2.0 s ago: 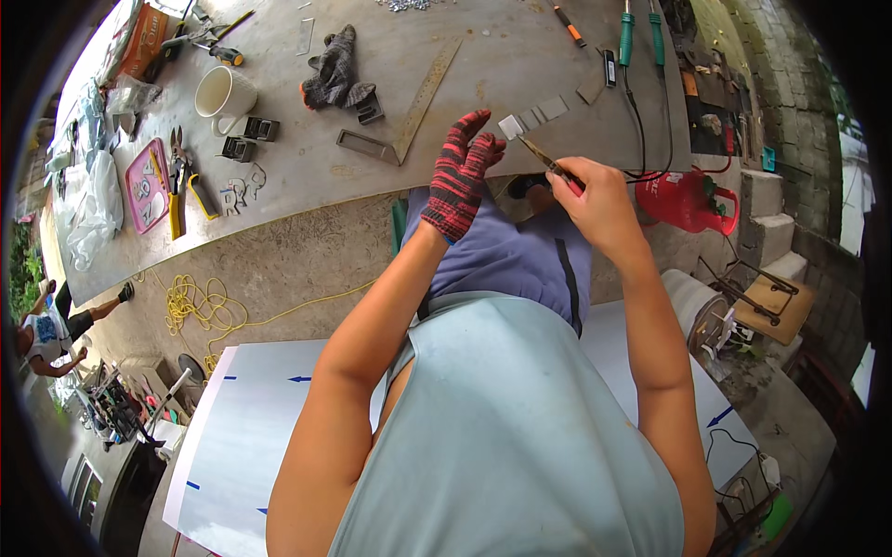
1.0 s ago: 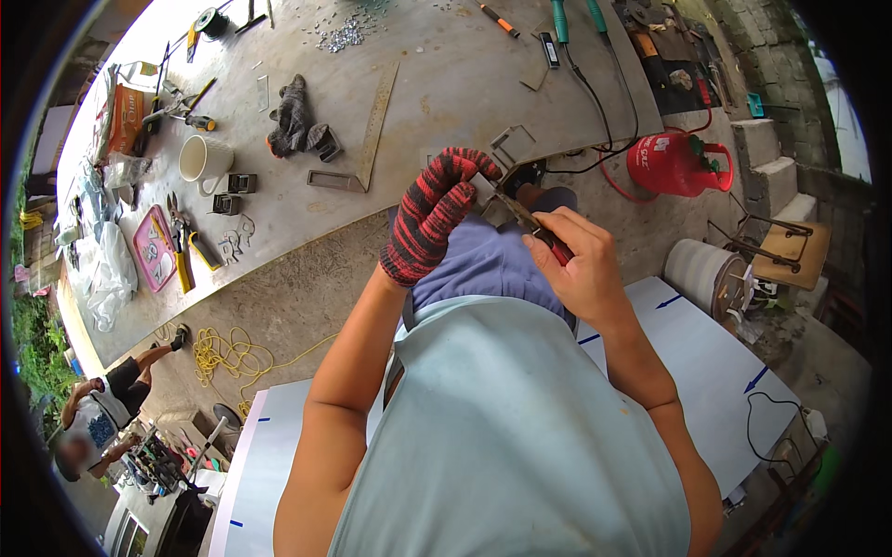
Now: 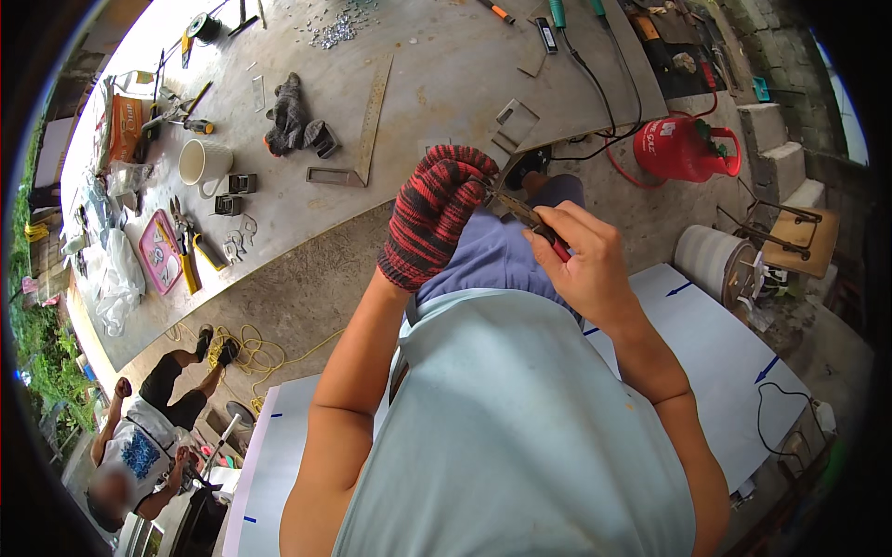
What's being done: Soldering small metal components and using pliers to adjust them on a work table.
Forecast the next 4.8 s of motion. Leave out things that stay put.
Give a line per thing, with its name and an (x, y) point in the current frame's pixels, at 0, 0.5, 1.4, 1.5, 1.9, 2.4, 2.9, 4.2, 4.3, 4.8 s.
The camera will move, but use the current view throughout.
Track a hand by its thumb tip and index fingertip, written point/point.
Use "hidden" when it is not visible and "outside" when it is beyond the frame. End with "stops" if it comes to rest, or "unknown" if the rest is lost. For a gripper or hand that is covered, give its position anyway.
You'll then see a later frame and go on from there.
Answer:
red-handled needle-nose pliers: (534, 221) (546, 220) (543, 207) (545, 204) (546, 186) (521, 206) (521, 210) (534, 196) (545, 189) (559, 179)
bent metal strip: (506, 145) (509, 140) (484, 194) (484, 192) (501, 194) (481, 176) (482, 181) (490, 178) (489, 165) (478, 134)
left hand: (477, 189)/(489, 179) (485, 199)/(491, 180) (468, 167)/(473, 158) (462, 163)/(470, 155) (433, 163)/(456, 154) (457, 180)/(465, 166) (461, 187)/(469, 169) (411, 167)/(432, 160) (408, 169)/(430, 161) (418, 175)/(437, 160)
right hand: (531, 234)/(537, 214) (546, 229)/(551, 207) (544, 220)/(529, 225) (544, 218)/(530, 221) (544, 204)/(538, 199) (528, 226)/(520, 233) (527, 230)/(526, 235) (542, 217)/(531, 216) (542, 217)/(535, 211) (538, 197)/(539, 187)

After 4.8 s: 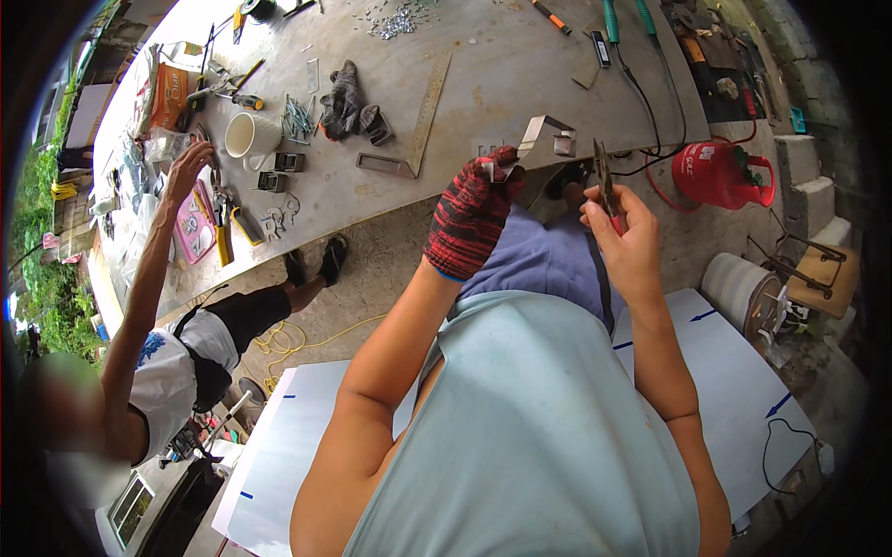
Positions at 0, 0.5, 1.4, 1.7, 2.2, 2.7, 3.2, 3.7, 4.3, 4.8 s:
red-handled needle-nose pliers: (608, 191) (573, 199) (540, 172) (526, 153) (513, 122) (529, 129) stops
bent metal strip: (535, 138) (524, 113) (530, 188) (519, 166) (509, 145) (517, 150) stops
left hand: (474, 171)/(493, 159) (476, 174)/(497, 170) (495, 196)/(510, 203) (483, 173)/(487, 167) (467, 165)/(470, 144) (479, 148)/(475, 143) (487, 151)/(476, 151) stops
right hand: (587, 206)/(588, 196) (570, 209)/(577, 191) (555, 187)/(544, 159) (549, 153)/(528, 139) (534, 119)/(512, 112) (544, 134)/(528, 119) stops

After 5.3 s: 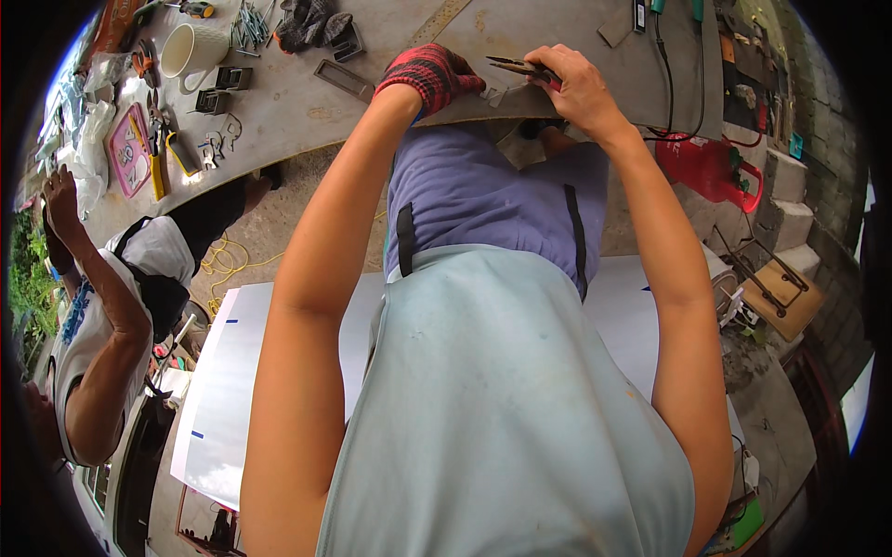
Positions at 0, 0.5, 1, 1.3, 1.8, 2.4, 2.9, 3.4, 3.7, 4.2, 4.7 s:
red-handled needle-nose pliers: (534, 70) (532, 70) (529, 68) (532, 70) (520, 96) (509, 99) (516, 111) (520, 109) (517, 93) (512, 79) (514, 75)
bent metal strip: (513, 89) (512, 89) (510, 89) (513, 89) (545, 85) (543, 87) (544, 92) (544, 91) (552, 86) (550, 75) (557, 73)
left hand: (481, 87)/(467, 79) (481, 90)/(467, 81) (480, 90)/(466, 80) (480, 91)/(465, 84) (471, 94)/(452, 88) (472, 99)/(455, 91) (475, 110)/(459, 105) (480, 111)/(464, 105) (481, 100)/(465, 93) (476, 86)/(455, 75) (478, 84)/(460, 70)
right hand: (544, 78)/(529, 59) (543, 77)/(529, 58) (546, 77)/(527, 57) (545, 79)/(531, 57) (507, 107)/(525, 89) (496, 110)/(513, 90) (498, 119)/(514, 100) (502, 117)/(519, 99) (497, 105)/(512, 88) (495, 88)/(504, 75) (498, 86)/(506, 74)

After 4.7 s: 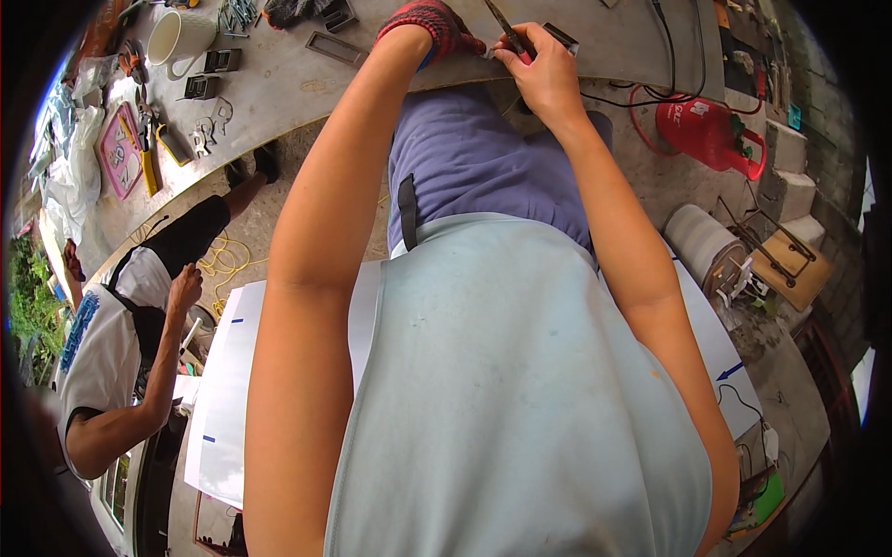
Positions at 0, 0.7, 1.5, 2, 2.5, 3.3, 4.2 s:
red-handled needle-nose pliers: (513, 38) (509, 34) (509, 43) (510, 41) (508, 41) (510, 41) (619, 15)
bent metal strip: (556, 35) (554, 35) (541, 50) (545, 49) (540, 51) (538, 52) (519, 59)
small flat metal letter E: (489, 53) (487, 53) (475, 69) (484, 73) (477, 71) (469, 67) (468, 68)
left hand: (477, 51)/(456, 39) (476, 50)/(454, 41) (468, 65)/(449, 60) (474, 71)/(456, 64) (470, 69)/(453, 63) (463, 64)/(444, 55) (458, 64)/(440, 59)
right hand: (497, 49)/(505, 37) (498, 50)/(505, 39) (492, 66)/(504, 49) (496, 71)/(510, 53) (493, 69)/(507, 51) (491, 66)/(502, 47) (594, 26)/(606, 15)

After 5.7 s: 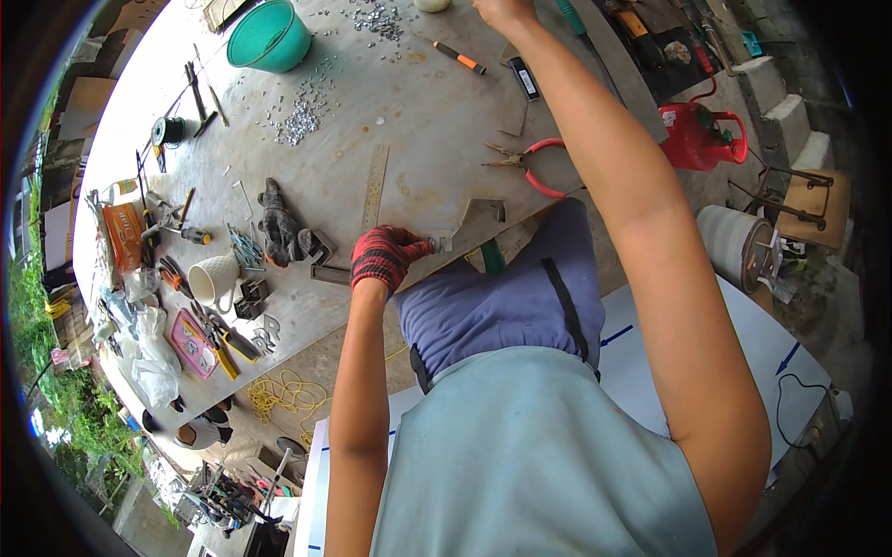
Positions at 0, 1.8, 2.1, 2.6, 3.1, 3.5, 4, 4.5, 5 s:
bent metal strip: (471, 219) (453, 237) (453, 238) (466, 210) (469, 217) (470, 217) (470, 213) stops
small white flux brush: hidden (450, 242) (448, 244) (451, 191) outside outside hidden hidden hidden
green-handled soldering iron: hidden hidden hidden hidden (531, 43) (531, 43) (527, 42) (513, 77) (488, 146)
right hand: outside (464, 232)/(464, 228) (460, 233)/(462, 231) (474, 173)/(470, 171) outside outside (513, 23)/(527, 20) (624, 13)/outside (526, 90)/(503, 95)

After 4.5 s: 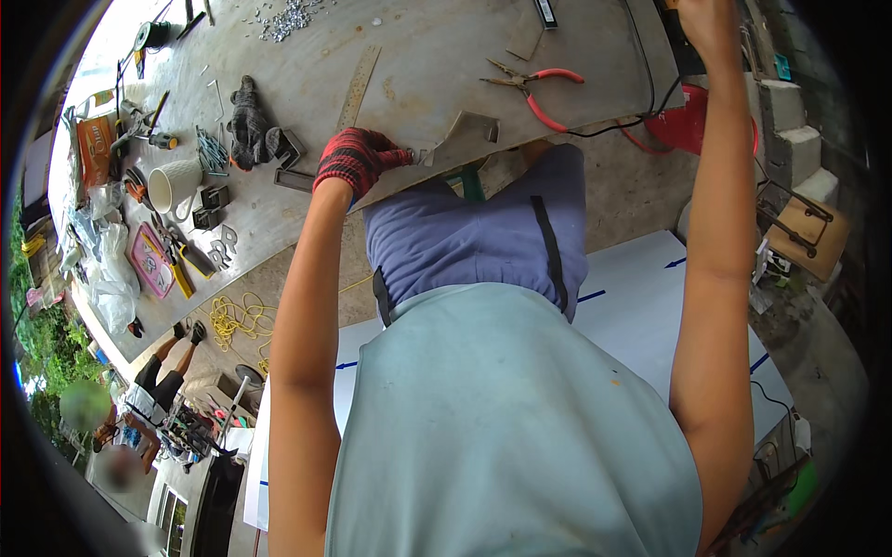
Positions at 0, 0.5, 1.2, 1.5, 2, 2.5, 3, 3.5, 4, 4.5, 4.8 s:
bent metal strip: (461, 131) (460, 127) (474, 118) (481, 114) (466, 120) (459, 121) stops
small flat metal letter E: (420, 156) (417, 152) (433, 142) (440, 138) (424, 149) (416, 152) stops
green-handled soldering iron: outside (500, 44) (467, 68) (458, 76) (458, 73) (469, 64) stops
left hand: (407, 159)/(387, 157) (406, 153)/(389, 150) (423, 144)/(399, 133) (424, 139)/(403, 129) (413, 152)/(394, 141) (401, 152)/(382, 147) stops
right hand: outside (554, 3)/(527, 2) (539, 6)/(508, 13) (523, 10)/(499, 20) (513, 14)/(489, 19) (513, 19)/(487, 25) (505, 18)/(482, 24) (502, 24)/(478, 26) (503, 22)/(480, 23) stops

